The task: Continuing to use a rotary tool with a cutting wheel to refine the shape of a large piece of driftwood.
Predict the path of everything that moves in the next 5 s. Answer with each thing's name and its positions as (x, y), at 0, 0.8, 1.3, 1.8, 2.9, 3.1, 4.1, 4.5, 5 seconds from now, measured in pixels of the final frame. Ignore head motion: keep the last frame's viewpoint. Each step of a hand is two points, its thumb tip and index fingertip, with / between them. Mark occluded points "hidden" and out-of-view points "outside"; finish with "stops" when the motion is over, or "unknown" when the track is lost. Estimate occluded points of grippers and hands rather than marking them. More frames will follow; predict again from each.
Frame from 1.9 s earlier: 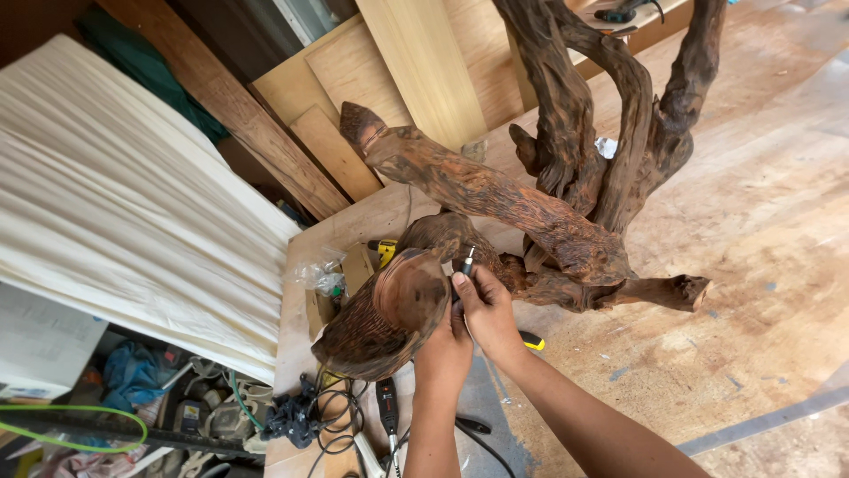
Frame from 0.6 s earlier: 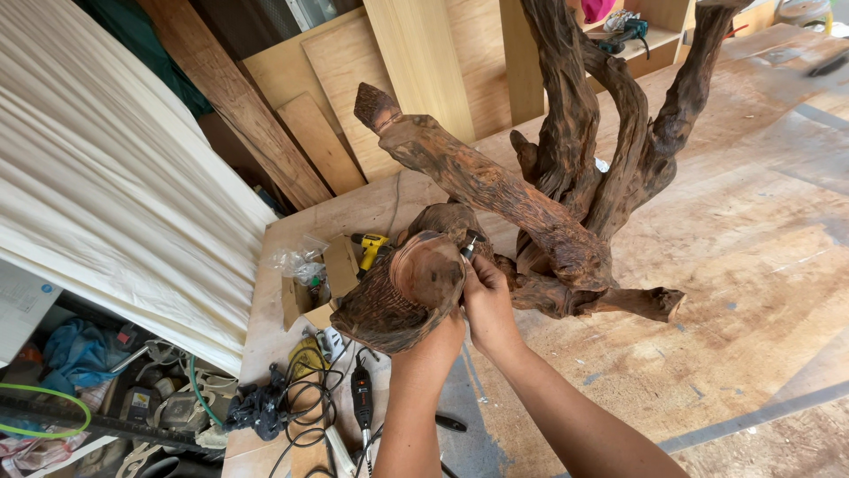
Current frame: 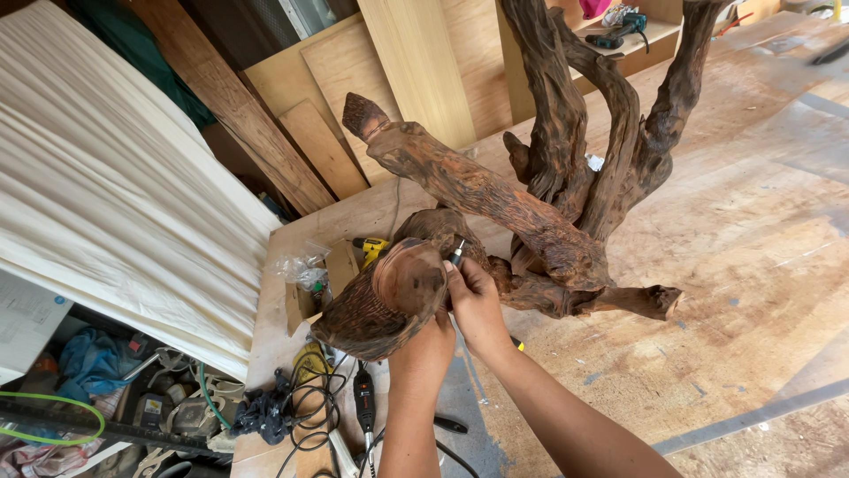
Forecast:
left hand: (435, 317)/(429, 294) (455, 306)/(449, 280) (455, 305)/(449, 279) (455, 320)/(451, 301) (452, 305)/(445, 284) (451, 311)/(445, 293) (434, 315)/(426, 297) (433, 313)/(431, 293) (436, 296)/(437, 283)

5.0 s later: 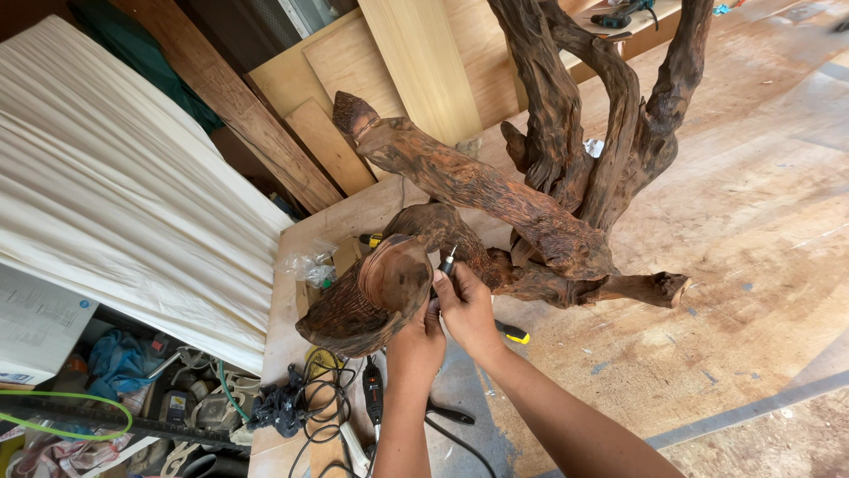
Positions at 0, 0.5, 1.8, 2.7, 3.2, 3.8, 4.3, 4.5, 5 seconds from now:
left hand: (431, 288)/(434, 275) (432, 304)/(430, 283) (416, 294)/(429, 307) (413, 290)/(419, 298) (412, 295)/(415, 299) (414, 294)/(414, 296) (419, 292)/(415, 291) stops
right hand: (447, 280)/(442, 294) (440, 279)/(435, 292) (433, 280)/(425, 298) stops

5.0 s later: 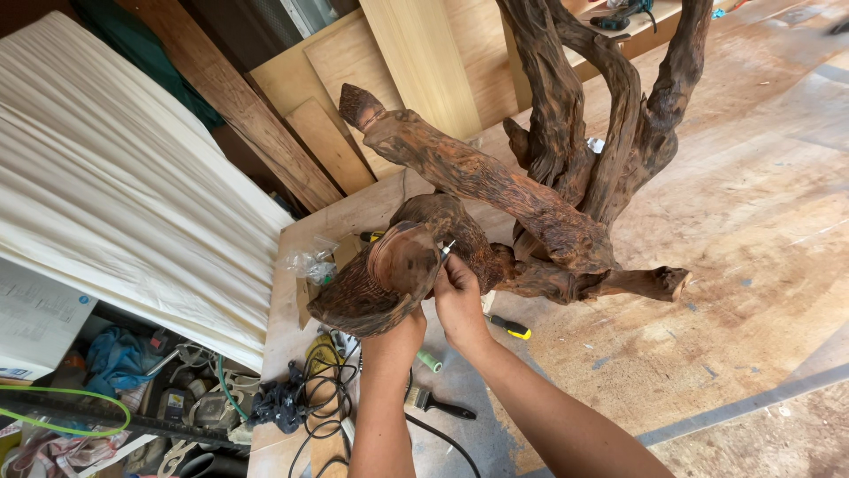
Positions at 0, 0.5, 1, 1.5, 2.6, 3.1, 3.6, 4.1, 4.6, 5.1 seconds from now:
black rotary tool handpiece: (440, 259) (443, 262) (444, 264) (445, 265) (443, 270) (443, 270) (436, 277) stops
left hand: (423, 285)/(413, 281) (425, 285)/(412, 279) (427, 286)/(409, 278) (430, 286)/(409, 275) (433, 296)/(418, 281) (435, 300)/(414, 287) (425, 301)/(407, 283) (428, 310)/(423, 299) (434, 295)/(435, 282) (429, 295)/(432, 285)
right hand: (439, 266)/(427, 283) (440, 267)/(427, 283) (439, 269)/(426, 281) (440, 269)/(425, 280) (441, 274)/(435, 288) (442, 270)/(435, 285) (435, 283)/(426, 292) stops

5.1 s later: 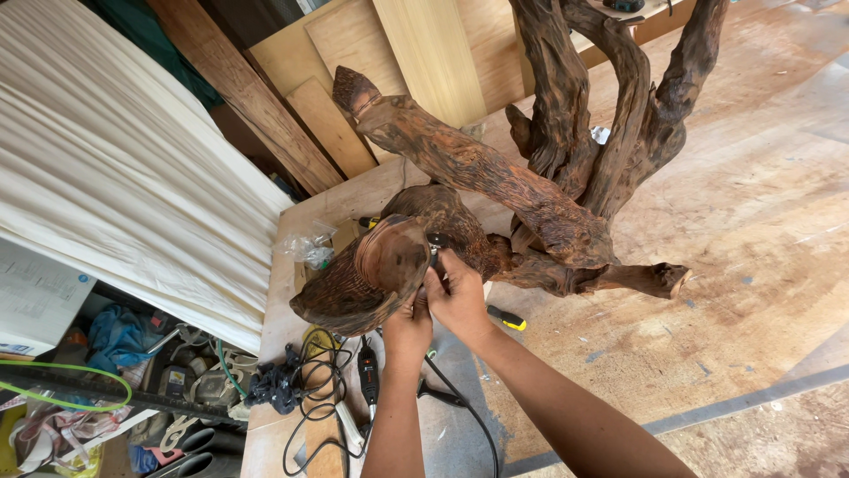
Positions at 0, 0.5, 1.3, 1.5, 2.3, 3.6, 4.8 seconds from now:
left hand: (424, 282)/(428, 272) (421, 283)/(416, 270) (408, 297)/(407, 282) (406, 298)/(404, 284) (405, 294)/(404, 279) (405, 289)/(404, 274) (422, 275)/(423, 263)

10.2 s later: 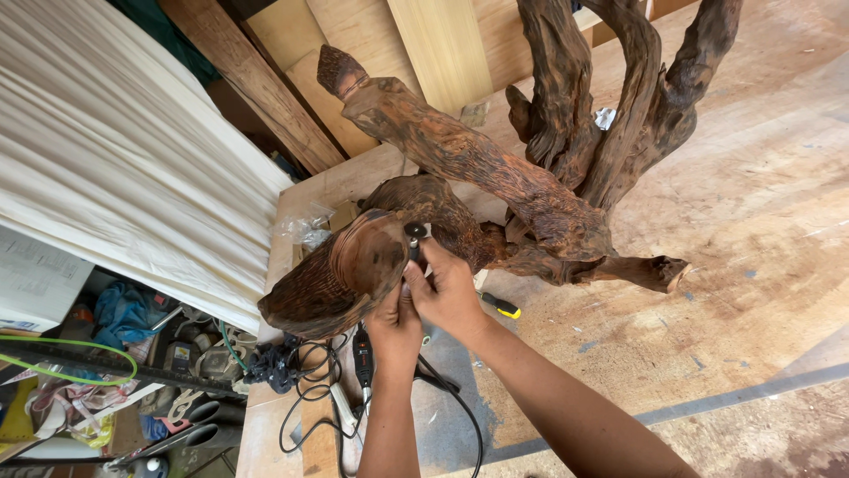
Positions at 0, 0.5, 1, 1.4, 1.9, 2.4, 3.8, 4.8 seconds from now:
black rotary tool handpiece: (413, 254) (417, 245) (417, 242) (414, 249) (418, 244) (422, 241) stops
left hand: (404, 284)/(406, 263) (412, 277)/(409, 258) (413, 275)/(409, 256) (406, 271)/(404, 255) (414, 276)/(410, 258) (415, 282)/(413, 265) (419, 275)/(411, 253) (422, 278)/(420, 256)
right hand: (410, 264)/(406, 263) (414, 257)/(415, 260) (415, 254)/(415, 257) (413, 257)/(412, 258) (418, 254)/(416, 256) (422, 250)/(421, 255) (418, 249)/(434, 261) (422, 254)/(432, 263)

